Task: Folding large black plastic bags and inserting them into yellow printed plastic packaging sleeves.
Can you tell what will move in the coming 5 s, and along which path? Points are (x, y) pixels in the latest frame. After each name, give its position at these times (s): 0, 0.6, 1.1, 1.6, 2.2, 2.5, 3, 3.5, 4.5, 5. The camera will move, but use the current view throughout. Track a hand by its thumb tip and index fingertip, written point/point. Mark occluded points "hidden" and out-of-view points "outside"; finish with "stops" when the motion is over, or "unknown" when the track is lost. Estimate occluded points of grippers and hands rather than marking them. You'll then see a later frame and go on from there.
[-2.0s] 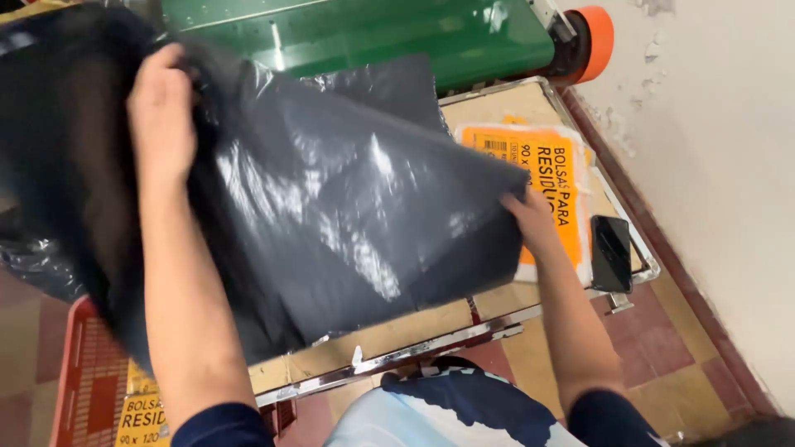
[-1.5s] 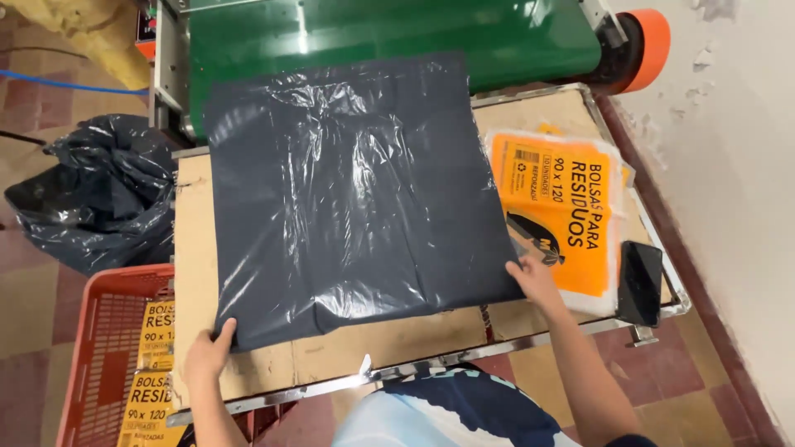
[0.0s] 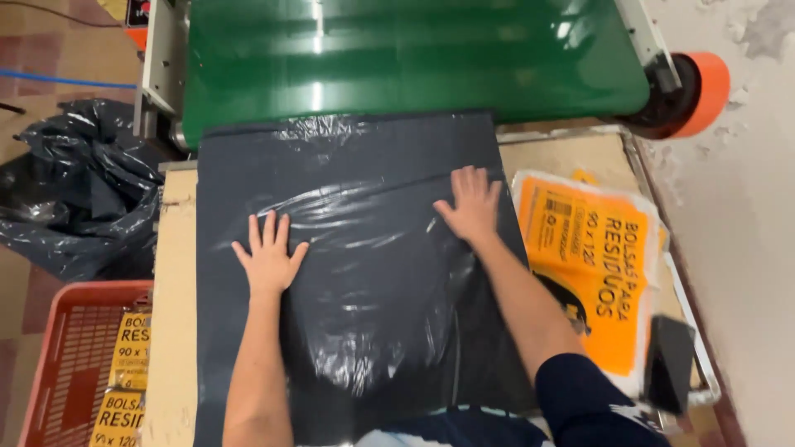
large black plastic bags: (358, 267) (367, 257) (359, 273) (359, 315) (366, 312) (369, 310) (363, 308) (359, 338) (369, 333) (368, 343)
left hand: (305, 246)/(286, 218) (327, 235)/(312, 205) (318, 237)/(308, 206) (222, 252)/(227, 241) (286, 242)/(269, 218) (256, 242)/(243, 217) (176, 265)/(175, 264) (266, 409)/(257, 388) (289, 328)/(264, 299) (290, 440)/(278, 437)
right hand: (436, 201)/(455, 169) (473, 111)/(481, 103) (521, 154)/(516, 138) (520, 266)/(512, 265) (430, 228)/(434, 197) (471, 205)/(472, 190) (524, 207)/(523, 205) (460, 386)/(465, 361) (453, 291)/(475, 259) (306, 442)/(316, 392)

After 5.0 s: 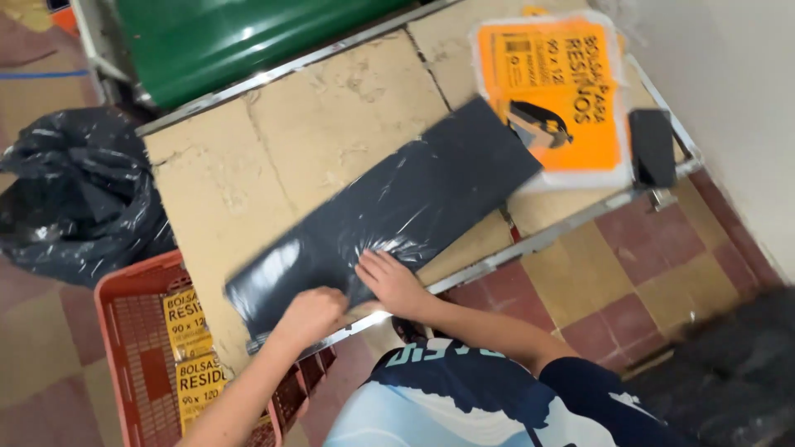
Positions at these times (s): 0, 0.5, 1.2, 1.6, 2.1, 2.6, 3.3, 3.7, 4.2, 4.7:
large black plastic bags: (385, 217) (438, 200) (452, 203) (489, 203) (564, 249) (513, 235) (524, 149) (501, 223) (476, 248) (493, 228)
yellow printed packaging sleeve: (550, 99) (550, 99) (550, 99) (550, 99) (553, 94) (564, 91) (304, 167) (303, 171) (304, 177) (311, 175)
left hand: (346, 317)/(335, 316) (362, 186)/(364, 201) (410, 178)/(391, 173) (498, 178)/(500, 168) (528, 144)/(546, 118) (510, 107)/(506, 108) (331, 238)/(330, 236) (358, 238)/(360, 235) (356, 233)/(353, 233) (373, 239)/(370, 238)
right hand: (359, 309)/(354, 267) (461, 247)/(437, 246) (503, 184)/(516, 172) (544, 198)/(558, 132) (619, 269)/(618, 256) (572, 253)/(570, 236) (554, 175)/(563, 165) (548, 244)/(558, 222) (526, 239)/(522, 215) (541, 220)/(533, 199)

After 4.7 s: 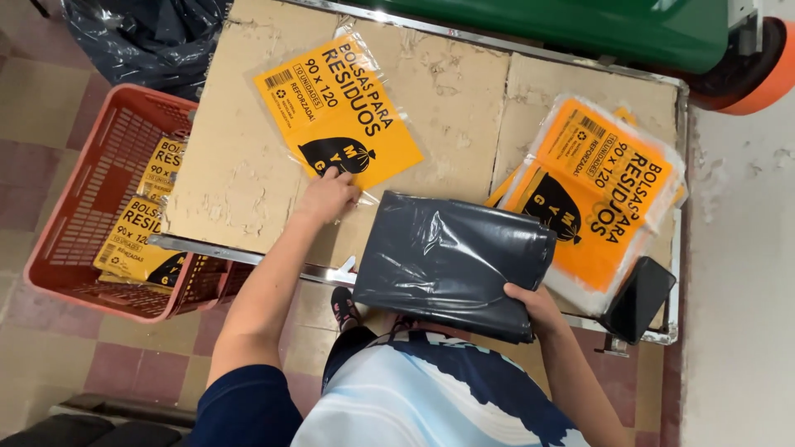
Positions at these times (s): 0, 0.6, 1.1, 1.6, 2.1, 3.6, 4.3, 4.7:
large black plastic bags: (453, 264) (437, 267) (432, 238) (450, 213) (429, 253) (372, 239) (311, 231) (330, 274)
yellow printed packaging sleeve: (338, 115) (337, 113) (322, 117) (307, 123) (311, 126) (313, 137) (273, 236) (300, 277)
left hand: (352, 204)/(351, 202) (361, 194)/(358, 187) (338, 197)/(340, 181) (323, 200)/(324, 191) (348, 194)/(343, 193) (299, 236)/(297, 231) (327, 336)/(278, 276) (312, 271)/(306, 260)
right hand: (495, 284)/(503, 264) (486, 288)/(490, 264) (474, 259)/(485, 247) (490, 236)/(506, 219) (472, 259)/(489, 232) (402, 180)/(405, 173) (408, 201)/(404, 216) (387, 261)/(393, 272)

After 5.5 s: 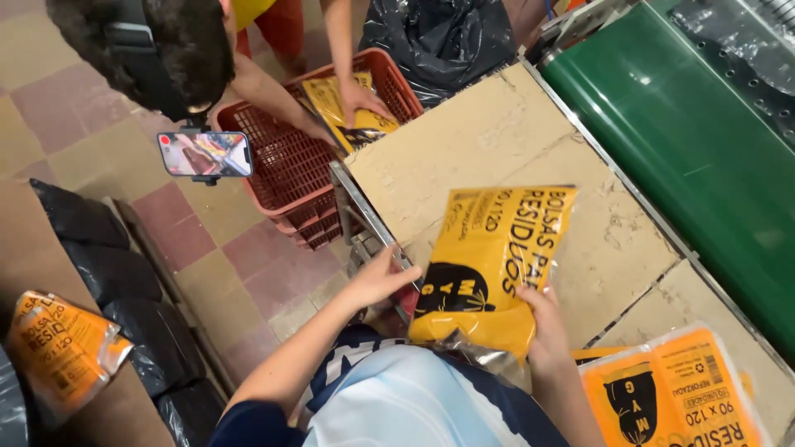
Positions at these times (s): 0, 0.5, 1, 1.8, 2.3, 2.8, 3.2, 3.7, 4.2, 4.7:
yellow printed packaging sleeve: (491, 267) (449, 241) (402, 194) (407, 206) (393, 197) (393, 197) (393, 197) (393, 197) (393, 197) (378, 196)
large black plastic bags: hidden (732, 27) (732, 27) (704, 99) (669, 105) (644, 198) (660, 176) (617, 182) (596, 182) (583, 175)
left hand: (425, 270)/(400, 249) (417, 273)/(413, 260) (414, 185)/(407, 176) (409, 228)/(402, 235) (439, 184)/(444, 187) (445, 197)/(426, 188) (492, 149)/(474, 134) (446, 149)/(431, 156) (405, 244)/(389, 260) (400, 264)/(374, 264)
right hand: (510, 292)/(524, 267) (465, 244)/(475, 222) (589, 221)/(572, 227) (660, 235)/(645, 219) (772, 367)/(723, 333) outside (674, 319)/(700, 335) (614, 401)/(618, 410) (514, 283)/(527, 278) (414, 233)/(400, 229)

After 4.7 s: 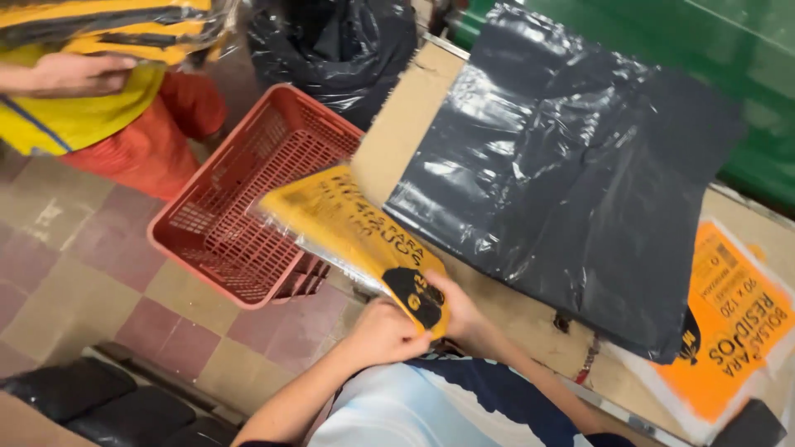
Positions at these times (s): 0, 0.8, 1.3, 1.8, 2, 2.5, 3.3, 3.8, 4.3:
yellow printed packaging sleeve: (360, 242) outside hidden hidden hidden hidden hidden hidden hidden
large black plastic bags: (565, 180) (565, 180) (565, 180) (571, 167) (551, 191) (552, 206) (538, 184) (543, 183) (558, 176)
left hand: (425, 327)/(400, 340) (330, 335)/(314, 350) (387, 217)/(369, 208) (380, 192)/(372, 195) (345, 215)/(335, 223) (457, 268)/(473, 238) (535, 163)/(538, 135) (534, 163)/(536, 136) (532, 151)/(532, 133)
right hand: (422, 287)/(405, 288) (215, 1)/outside (529, 185)/(540, 162) (668, 323)/(669, 330) (644, 351)/(648, 357) (499, 294)/(522, 269) (649, 165)/(676, 173) (661, 171)/(686, 176) (673, 151)/(681, 154)

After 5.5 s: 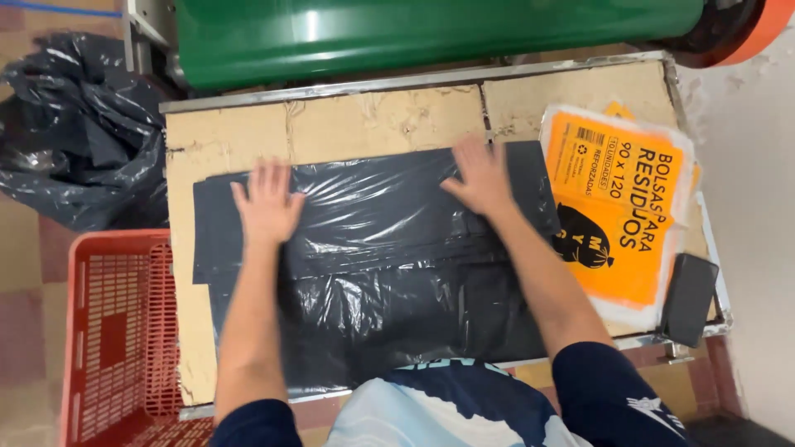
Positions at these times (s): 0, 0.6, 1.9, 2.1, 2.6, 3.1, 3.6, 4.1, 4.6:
large black plastic bags: (376, 267) (371, 265) (378, 274) (378, 277) (392, 300) (457, 273) (464, 287) (557, 376) (606, 392)
left hand: (301, 193)/(286, 161) (193, 238)/(181, 231) (355, 268)/(335, 231) (291, 298)/(260, 261) (349, 372)/(340, 362) (374, 274)/(365, 282) (449, 240)/(427, 226) (611, 345)/(610, 337) (565, 250)/(557, 254)
right hand: (443, 178)/(456, 142) (544, 170)/(531, 164) (401, 248)/(416, 212) (457, 236)/(488, 207) (329, 387)/(333, 352) (476, 318)/(454, 312) (504, 331)/(523, 314) (599, 391)/(604, 358) (665, 445)/(665, 423)

